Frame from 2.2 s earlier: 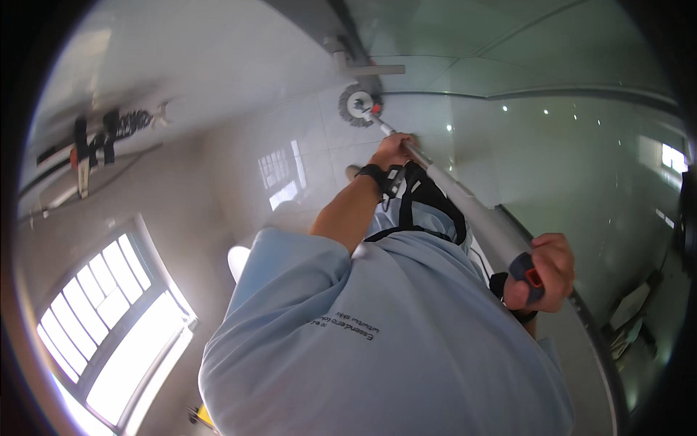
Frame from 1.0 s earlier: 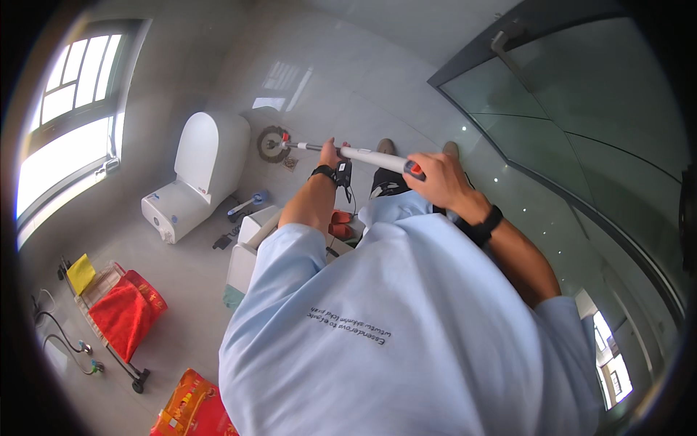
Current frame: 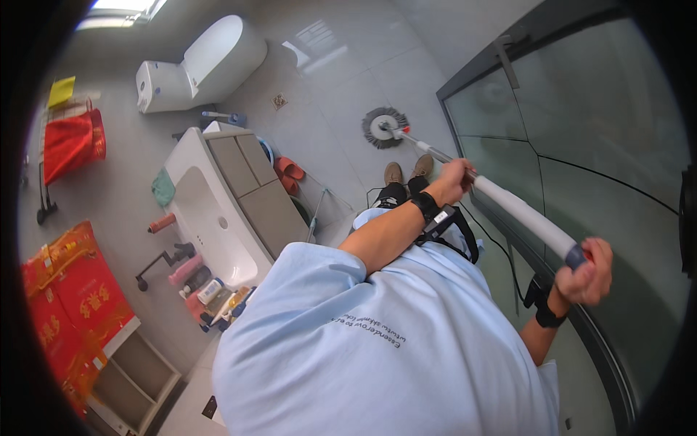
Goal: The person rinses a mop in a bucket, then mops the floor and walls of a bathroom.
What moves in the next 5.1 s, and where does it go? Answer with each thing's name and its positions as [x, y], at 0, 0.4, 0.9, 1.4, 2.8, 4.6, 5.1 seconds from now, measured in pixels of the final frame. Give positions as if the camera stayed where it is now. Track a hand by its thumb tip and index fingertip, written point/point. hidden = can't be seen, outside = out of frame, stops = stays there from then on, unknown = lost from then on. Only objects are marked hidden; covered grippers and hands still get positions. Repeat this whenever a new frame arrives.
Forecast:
spin mop with white handle and round gray head: [457, 169] [342, 143] [369, 177] [488, 253] [414, 236] [484, 246] [489, 284]
left hand: [471, 163]/[471, 166] [349, 127]/[357, 130] [378, 161]/[379, 172] [481, 241]/[479, 241] [414, 210]/[414, 216] [474, 229]/[472, 227] [478, 240]/[482, 247]
right hand: [593, 256]/[596, 236] [407, 174]/[414, 166] [435, 249]/[442, 238] [511, 365]/[522, 355] [487, 322]/[491, 303] [491, 317]/[500, 298] [505, 377]/[516, 369]

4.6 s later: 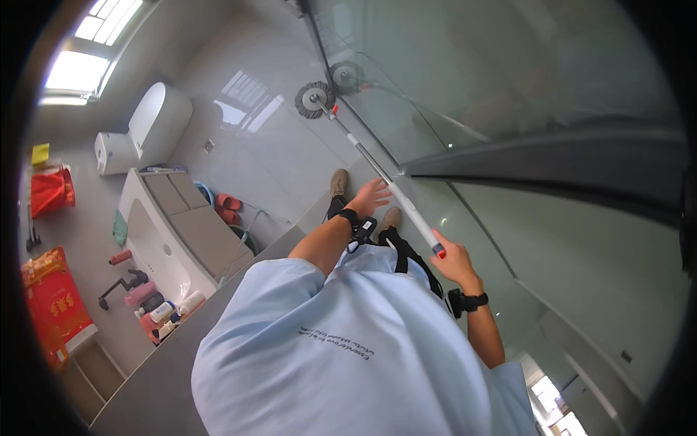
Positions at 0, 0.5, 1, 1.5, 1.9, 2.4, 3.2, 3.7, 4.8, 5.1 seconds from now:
spin mop with white handle and round gray head: [381, 174] [406, 211] [313, 198] [344, 232] [408, 255] [418, 244] [296, 209] [395, 248] [392, 276] [382, 261]
left hand: [379, 174]/[384, 178] [392, 186]/[402, 193] [309, 185]/[318, 188] [345, 217]/[347, 220] [396, 229]/[396, 232] [414, 226]/[413, 228] [301, 200]/[307, 204] [387, 235]/[387, 240] [382, 257]/[379, 258] [373, 237]/[372, 240]
right hand: [436, 256]/[437, 228] [479, 314]/[489, 295] [379, 248]/[380, 230] [423, 287]/[420, 268] [479, 342]/[486, 326] [477, 341]/[482, 320] [343, 240]/[338, 224] [479, 311]/[481, 298] [476, 342]/[482, 334] [463, 342]/[469, 331]

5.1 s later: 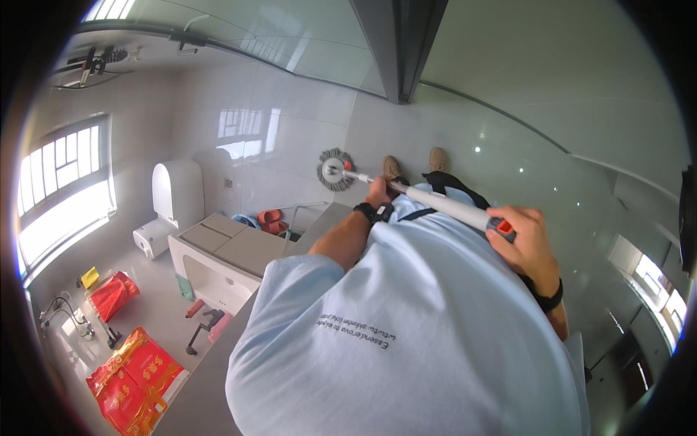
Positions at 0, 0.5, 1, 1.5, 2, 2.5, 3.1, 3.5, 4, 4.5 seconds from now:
spin mop with white handle and round gray head: [390, 185] [327, 135] [394, 156] [473, 204] [438, 204] [392, 182] [455, 181] [464, 179] [380, 153] [344, 186]
left hand: [389, 173]/[390, 176] [334, 127]/[336, 130] [402, 144]/[403, 148] [462, 183]/[462, 185] [420, 180]/[423, 183] [390, 167]/[389, 168] [453, 158]/[455, 162] [457, 151]/[457, 155] [388, 132]/[388, 132] [345, 170]/[347, 169]
right hand: [493, 228]/[495, 211] [371, 168]/[380, 162] [467, 216]/[472, 208] [566, 273]/[565, 252] [533, 219]/[533, 208] [457, 213]/[452, 194] [551, 267]/[548, 238] [586, 263]/[583, 230] [465, 200]/[448, 171] [404, 198]/[386, 180]

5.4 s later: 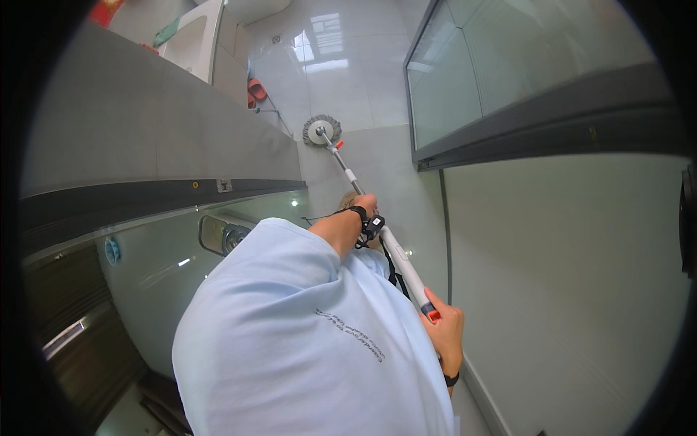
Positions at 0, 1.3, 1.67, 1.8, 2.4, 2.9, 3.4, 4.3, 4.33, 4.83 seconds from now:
spin mop with white handle and round gray head: [369, 207] [398, 194] [387, 198] [392, 217] [402, 235] [388, 154] [384, 199] [425, 292] [425, 285] [381, 206]
left hand: [370, 201]/[372, 203] [387, 173]/[391, 184] [381, 186]/[379, 190] [384, 195]/[381, 198] [392, 198]/[392, 209] [381, 142]/[383, 152] [378, 186]/[376, 186] [415, 245]/[410, 250] [415, 243]/[410, 249] [368, 181]/[370, 189]
right hand: [420, 313]/[428, 288] [394, 268]/[408, 252] [413, 285]/[420, 270] [432, 310]/[438, 297] [439, 349]/[449, 339] [397, 225]/[404, 207] [419, 298]/[423, 276] [442, 382]/[449, 371] [442, 378]/[449, 366] [397, 263]/[399, 248]

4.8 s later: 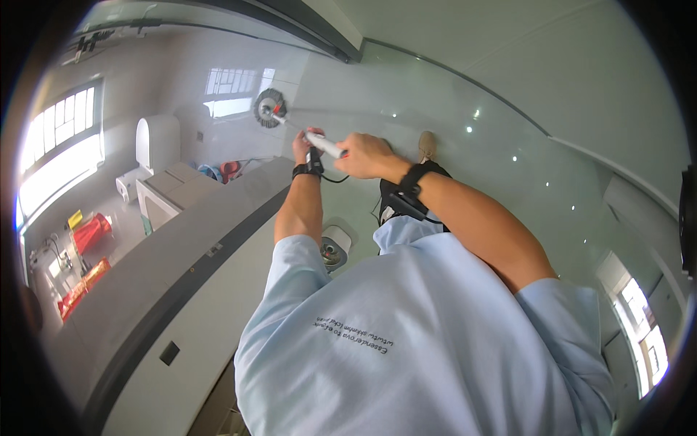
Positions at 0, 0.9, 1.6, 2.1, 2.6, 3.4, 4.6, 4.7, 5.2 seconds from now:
spin mop with white handle and round gray head: [305, 134] [439, 153] [387, 148] [399, 170] [437, 156] [391, 220] [404, 185] [411, 192] [367, 187]
left hand: [300, 128]/[306, 129] [409, 117]/[416, 128] [383, 129]/[382, 133] [392, 158]/[392, 159] [433, 133]/[433, 135] [398, 180]/[399, 182] [425, 148]/[423, 149] [432, 154]/[429, 156] [375, 154]/[378, 155]
right hand: [337, 159]/[336, 144] [548, 252]/[550, 231] [462, 222]/[459, 194] [488, 215]/[489, 197] [504, 279]/[510, 258] [480, 280]/[489, 273] [461, 299]/[463, 295] [473, 314]/[476, 310] [451, 249]/[449, 233]

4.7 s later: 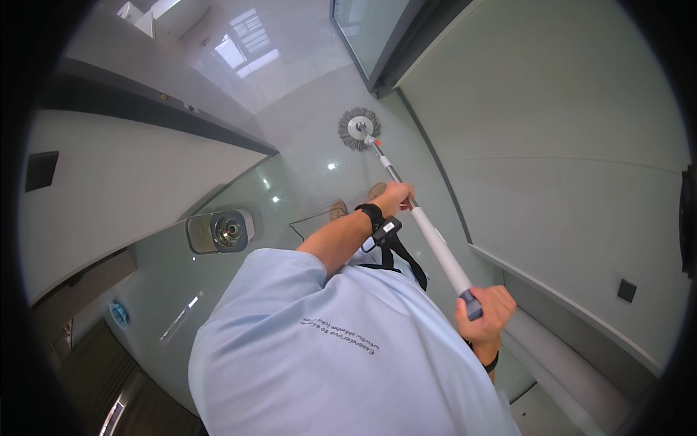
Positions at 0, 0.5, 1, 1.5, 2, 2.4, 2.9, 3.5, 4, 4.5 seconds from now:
spin mop with white handle and round gray head: [407, 196] [362, 174] [367, 143] [412, 183] [430, 208] [453, 178] [439, 176] [385, 190] [365, 155] [354, 217]
left hand: [412, 189]/[408, 189] [363, 162]/[363, 165] [368, 136]/[367, 137] [417, 180]/[416, 182] [433, 202]/[430, 204] [452, 172]/[450, 175] [440, 170]/[438, 172] [387, 177]/[386, 180] [372, 141]/[373, 143] [356, 188]/[356, 192]
right hand: [462, 297]/[471, 289] [444, 244]/[449, 230] [417, 223]/[420, 200] [466, 273]/[473, 256] [527, 282]/[535, 281] [504, 258]/[513, 255] [529, 238]/[537, 228] [500, 227]/[508, 223] [429, 228]/[433, 218] [456, 252]/[460, 244]

